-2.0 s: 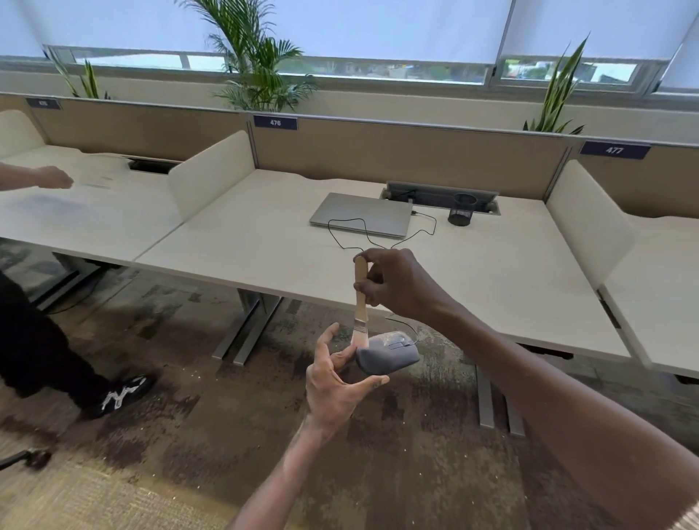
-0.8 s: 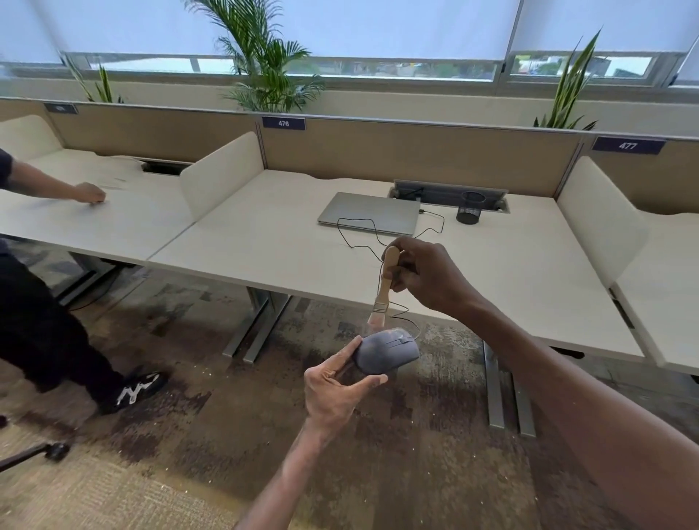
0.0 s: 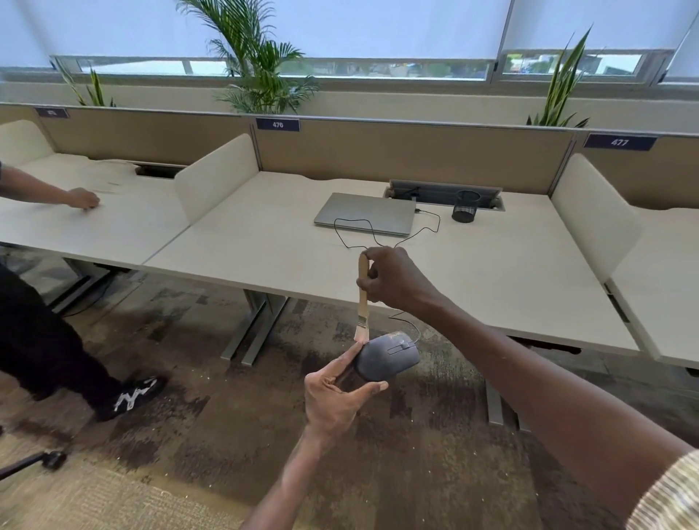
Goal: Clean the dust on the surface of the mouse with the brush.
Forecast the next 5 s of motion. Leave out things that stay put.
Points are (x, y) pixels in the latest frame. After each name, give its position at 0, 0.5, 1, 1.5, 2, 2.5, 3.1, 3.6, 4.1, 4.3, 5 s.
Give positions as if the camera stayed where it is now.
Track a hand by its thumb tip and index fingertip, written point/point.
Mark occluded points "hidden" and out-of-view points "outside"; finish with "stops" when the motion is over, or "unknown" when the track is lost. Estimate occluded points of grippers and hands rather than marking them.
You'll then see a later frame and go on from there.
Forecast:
dark gray wired mouse: (388, 356) (381, 356) (381, 355) (371, 355) (375, 356) (374, 362) (368, 357) (369, 359) (369, 361) (373, 363) (365, 359)
small wooden-handled brush: (363, 297) (360, 299) (363, 297) (384, 301) (383, 290) (382, 295) (395, 299) (399, 300) (390, 290) (384, 300) (374, 292)
left hand: (382, 387)/(357, 342) (380, 383)/(351, 340) (378, 386)/(351, 343) (372, 382)/(344, 340) (374, 385)/(346, 342) (373, 391)/(346, 347) (365, 385)/(337, 344) (369, 389)/(342, 347) (368, 391)/(340, 348) (371, 393)/(344, 350) (365, 388)/(340, 347)
right hand: (366, 280)/(368, 280) (363, 278)/(364, 278) (364, 279)/(368, 277) (395, 283)/(386, 273) (396, 275)/(387, 259) (389, 276)/(385, 267) (411, 282)/(398, 268) (418, 286)/(404, 276) (410, 275)/(394, 263) (402, 281)/(383, 271) (375, 274)/(371, 257)

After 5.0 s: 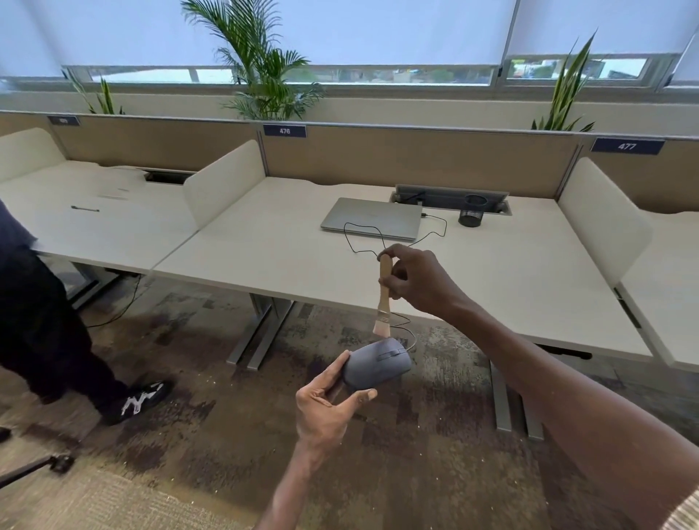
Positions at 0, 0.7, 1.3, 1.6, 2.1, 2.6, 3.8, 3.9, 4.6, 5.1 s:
dark gray wired mouse: (377, 364) (381, 358) (379, 358) (383, 356) (383, 356) (380, 356) (379, 350) (381, 348) (374, 347) (376, 346)
small wooden-handled brush: (384, 296) (361, 303) (386, 286) (382, 299) (381, 291) (385, 302) (383, 291) (370, 295) (400, 285) (412, 289)
left hand: (377, 393)/(351, 352) (379, 387)/(351, 345) (377, 387)/(350, 345) (382, 385)/(355, 344) (382, 383)/(353, 342) (379, 387)/(350, 345) (381, 379)/(352, 338) (382, 376)/(353, 334) (375, 375)/(347, 335) (376, 373)/(347, 334)
right hand: (386, 278)/(382, 261) (368, 284)/(371, 281) (396, 270)/(400, 269) (389, 280)/(393, 279) (384, 273)/(386, 249) (387, 287)/(387, 262) (389, 272)/(391, 253) (379, 275)/(382, 260) (410, 266)/(414, 247) (423, 272)/(430, 248)

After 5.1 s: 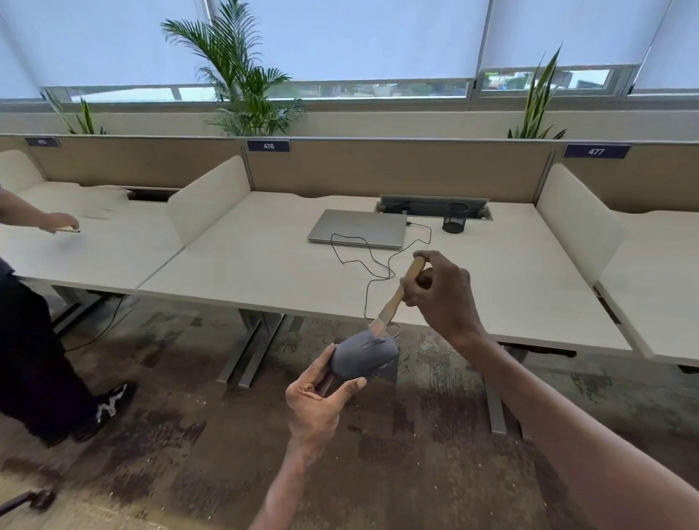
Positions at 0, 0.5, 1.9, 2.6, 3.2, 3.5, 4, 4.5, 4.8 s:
dark gray wired mouse: (365, 355) (364, 352) (356, 332) (354, 330) (362, 326) (371, 334) (379, 330) (423, 294) (446, 270)
small wooden-handled brush: (398, 296) (404, 302) (392, 324) (385, 347) (429, 311) (439, 292) (470, 312) (524, 319) (536, 293)
left hand: (366, 382)/(336, 344) (363, 381)/(335, 344) (360, 357)/(331, 326) (358, 355)/(324, 323) (364, 354)/(332, 321) (370, 362)/(342, 329) (382, 357)/(347, 326) (432, 314)/(397, 297) (455, 286)/(419, 273)
right hand: (407, 280)/(413, 256) (412, 291)/(409, 275) (403, 316)/(386, 317) (400, 344)/(375, 346) (440, 301)/(439, 300) (452, 280)/(451, 279) (479, 298)/(477, 302) (526, 310)/(524, 312) (536, 287)/(533, 287)

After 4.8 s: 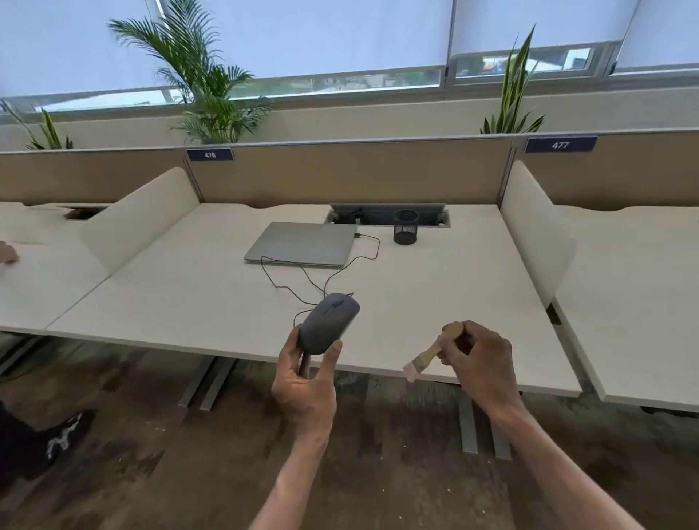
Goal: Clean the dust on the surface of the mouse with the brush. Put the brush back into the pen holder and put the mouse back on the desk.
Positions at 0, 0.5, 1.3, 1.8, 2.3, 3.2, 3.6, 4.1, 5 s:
dark gray wired mouse: (329, 322) (340, 265) (356, 242) (375, 238) (376, 238) (373, 237) (382, 238) (397, 254) (398, 275)
small wooden-handled brush: (433, 351) (415, 266) (402, 202) (409, 196) (406, 218) (404, 210) stops
left hand: (337, 345)/(298, 326) (346, 278)/(320, 269) (360, 255)/(339, 244) (381, 249)/(360, 242) (385, 248)/(362, 241) (380, 249)/(358, 239) (390, 250)/(366, 240) (385, 261)/(385, 256) (388, 284)/(393, 278)
right hand: (442, 337)/(439, 338) (424, 257)/(422, 257) (411, 198)/(408, 198) (421, 188)/(417, 191) (413, 208)/(409, 211) (401, 221)/(404, 223) (387, 239)/(389, 236) (405, 256)/(406, 246) (406, 280)/(405, 280)

